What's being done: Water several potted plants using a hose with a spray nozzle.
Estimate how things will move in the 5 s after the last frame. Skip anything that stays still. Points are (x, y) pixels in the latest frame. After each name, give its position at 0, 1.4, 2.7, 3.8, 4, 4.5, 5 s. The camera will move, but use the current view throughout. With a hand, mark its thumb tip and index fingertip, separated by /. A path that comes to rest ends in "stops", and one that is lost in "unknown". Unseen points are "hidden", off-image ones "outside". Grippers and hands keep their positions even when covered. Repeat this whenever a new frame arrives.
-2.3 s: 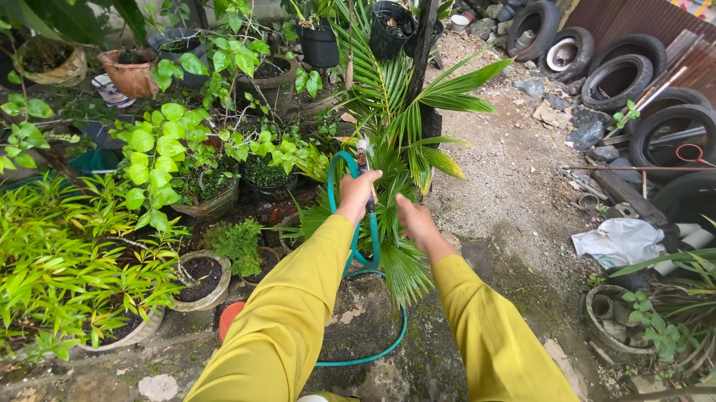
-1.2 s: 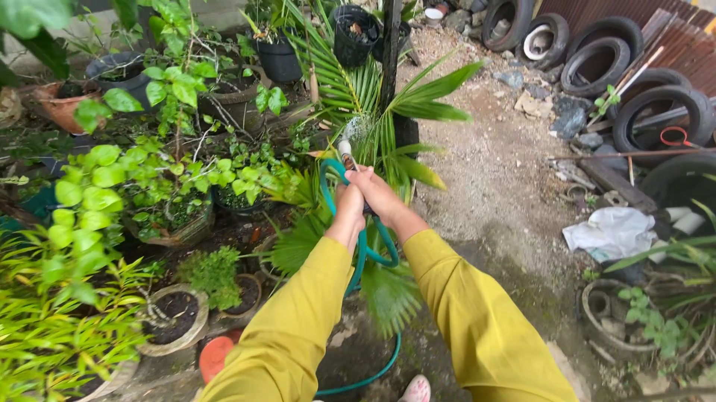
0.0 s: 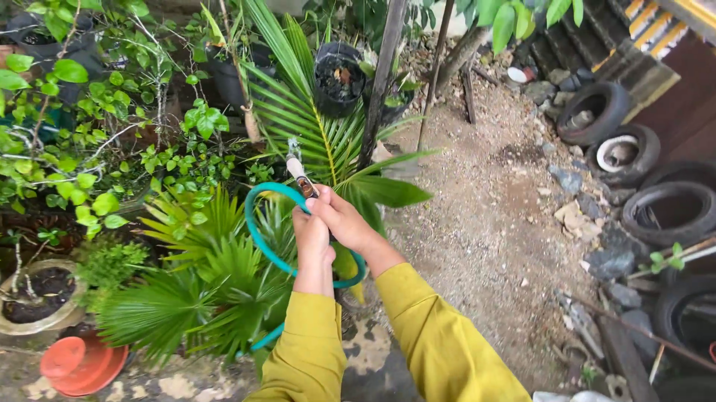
teal garden hose with spray nozzle: (305, 186) (352, 105) (319, 70) (294, 70) (289, 62) (279, 42) (271, 52)
left hand: (323, 190)/(323, 195) (375, 96)/(351, 104) (328, 65)/(318, 76) (310, 59)/(302, 76) (305, 56)/(297, 72) (300, 35)/(286, 48) (268, 63)/(270, 72)
right hand: (311, 200)/(305, 189) (373, 113)/(348, 104) (342, 67)/(316, 65) (311, 73)/(293, 77) (307, 67)/(289, 70) (299, 47)/(278, 48) (295, 48)/(277, 58)

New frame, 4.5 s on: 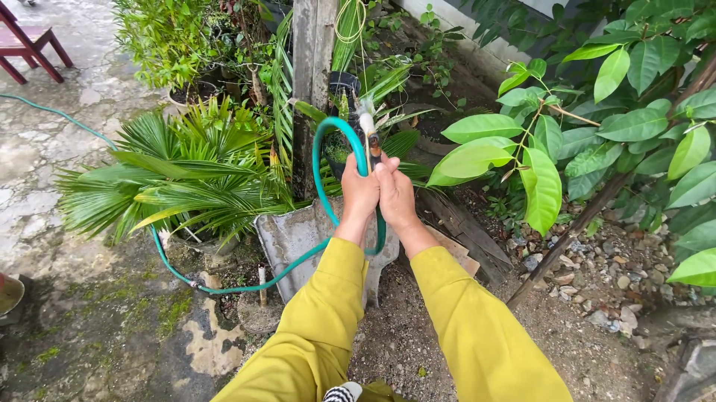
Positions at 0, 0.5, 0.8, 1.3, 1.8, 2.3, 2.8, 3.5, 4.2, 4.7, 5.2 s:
teal garden hose with spray nozzle: (373, 146) (374, 148) (379, 150) (388, 129) (401, 127) (407, 115) (409, 91) (418, 70) (418, 74) (430, 65) (430, 72)
left hand: (395, 160)/(377, 156) (360, 152)/(370, 161) (371, 161)/(374, 161) (371, 141)/(377, 146) (376, 141)/(379, 157) (382, 137)/(388, 150) (395, 109)/(406, 132) (407, 97)/(414, 119) (412, 102)/(422, 125) (421, 99)/(429, 119) (419, 101)/(426, 116)
right hand: (381, 166)/(377, 151) (380, 163)/(372, 156) (380, 166)/(369, 167) (379, 145)/(378, 152) (391, 138)/(392, 152) (396, 127)/(397, 144) (405, 96)/(400, 124) (419, 77)/(413, 106) (421, 75)/(415, 109) (429, 67)/(426, 102) (427, 76)/(425, 112)

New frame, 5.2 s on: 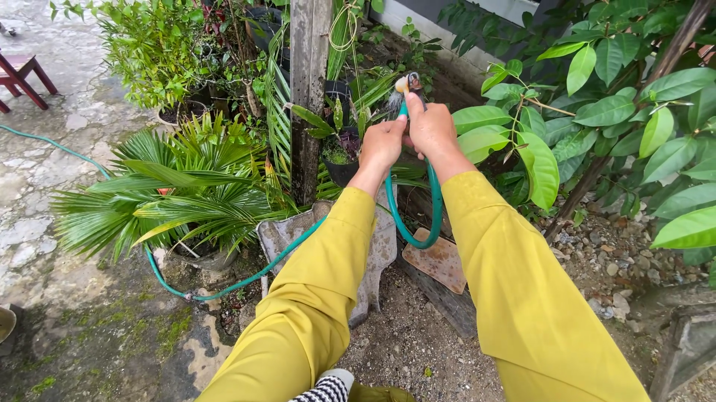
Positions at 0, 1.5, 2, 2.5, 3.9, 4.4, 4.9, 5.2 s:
teal garden hose with spray nozzle: (412, 87) (398, 105) (400, 101) (393, 103) (409, 143) (393, 154) (395, 173) (387, 148)
left hand: (404, 116)/(412, 130) (392, 128)/(400, 143) (390, 127)/(401, 138) (378, 129)/(391, 139) (403, 155)/(410, 179) (393, 172)/(397, 173) (390, 190)/(396, 189) (384, 154)/(391, 159)
right hand: (409, 92)/(410, 126) (398, 112)/(397, 125) (398, 111)/(398, 122) (396, 111)/(391, 136) (404, 142)/(397, 156) (415, 115)/(408, 131) (411, 151)/(415, 137) (397, 138)/(385, 149)

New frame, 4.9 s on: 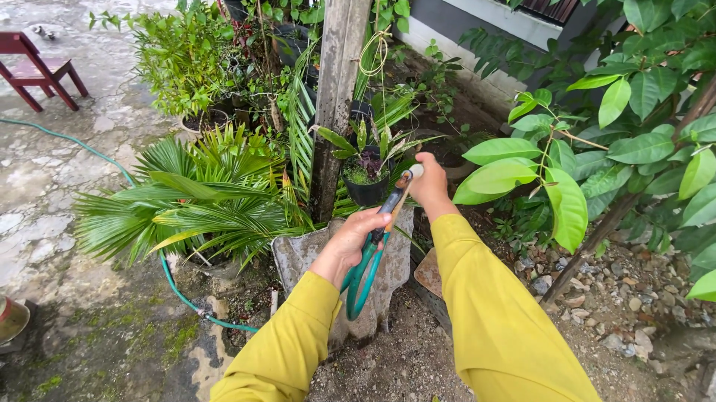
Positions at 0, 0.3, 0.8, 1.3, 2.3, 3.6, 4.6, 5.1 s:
teal garden hose with spray nozzle: (395, 195) (387, 172) (392, 152) (395, 152) (401, 152) (487, 222) (509, 239) (487, 230)
left hand: (389, 215)/(396, 213) (384, 178)/(391, 182) (370, 166)/(403, 177) (359, 200)/(348, 189) (373, 221)/(370, 210) (402, 244)/(405, 236) (404, 251)/(407, 248) (386, 249)/(388, 245)
right hand: (412, 173)/(415, 159) (397, 162)/(386, 172) (380, 163)/(379, 173) (384, 175)/(393, 175) (394, 167)/(405, 180) (467, 233)/(475, 234) (485, 248)/(495, 253) (464, 238)/(474, 239)

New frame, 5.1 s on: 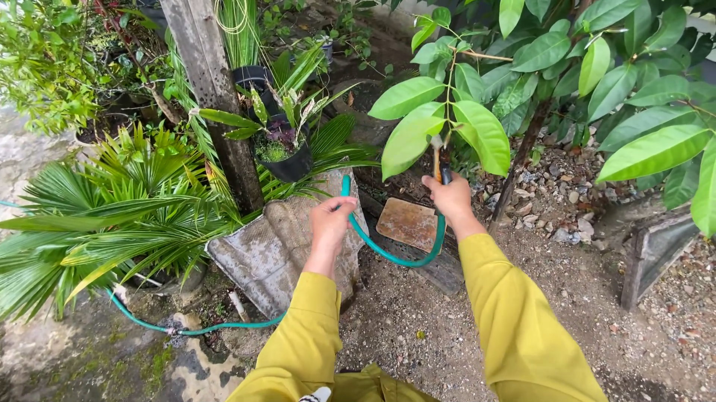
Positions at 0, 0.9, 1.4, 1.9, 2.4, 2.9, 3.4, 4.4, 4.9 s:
teal garden hose with spray nozzle: (442, 165) (351, 110) (374, 135) (394, 153) (406, 151) (331, 150) (285, 118) (243, 67) (185, 43)
left hand: (353, 203)/(354, 199) (324, 202)/(321, 197) (342, 218)/(339, 219) (367, 242)/(363, 246) (364, 242)/(360, 249) (283, 235)/(280, 244) (175, 204)/(174, 216) (161, 129)/(160, 134) (115, 95)/(115, 100)
right hand: (424, 178)/(435, 178) (340, 134)/(352, 129) (372, 150)/(374, 144) (391, 167)/(398, 158) (399, 168)/(402, 162) (324, 165)/(328, 170) (289, 130)/(292, 140) (243, 71)/(249, 83) (185, 51)/(194, 57)

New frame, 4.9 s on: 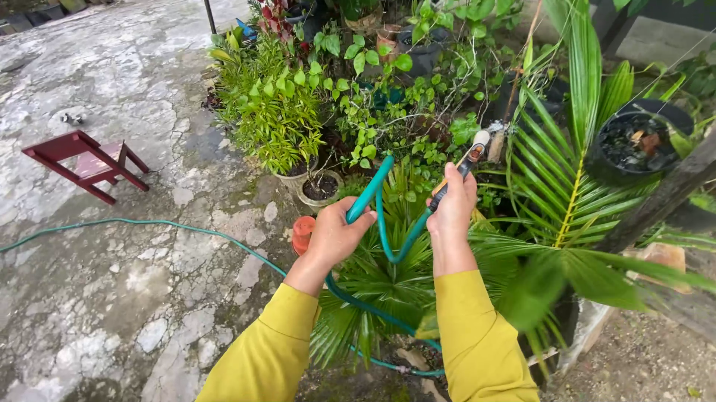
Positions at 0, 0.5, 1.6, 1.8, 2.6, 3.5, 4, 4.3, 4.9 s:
teal garden hose with spray nozzle: (469, 161) (448, 158) (406, 127) (395, 110) (319, 101) (276, 88) (261, 71) (241, 75) (267, 67)
left hand: (374, 214)/(366, 215) (357, 205)/(350, 202) (370, 178)/(360, 184) (343, 165)/(333, 173) (202, 99)/(192, 107) (237, 113)/(236, 119) (215, 104)/(213, 110) (192, 88)/(191, 91) (196, 81)/(197, 83)
right hand: (454, 164)/(453, 168) (431, 165)/(436, 167) (392, 147)/(407, 136) (380, 127)/(395, 117) (320, 119)/(326, 120) (271, 102)/(277, 101) (257, 81)/(263, 82) (247, 94)/(260, 89) (285, 86)/(296, 86)

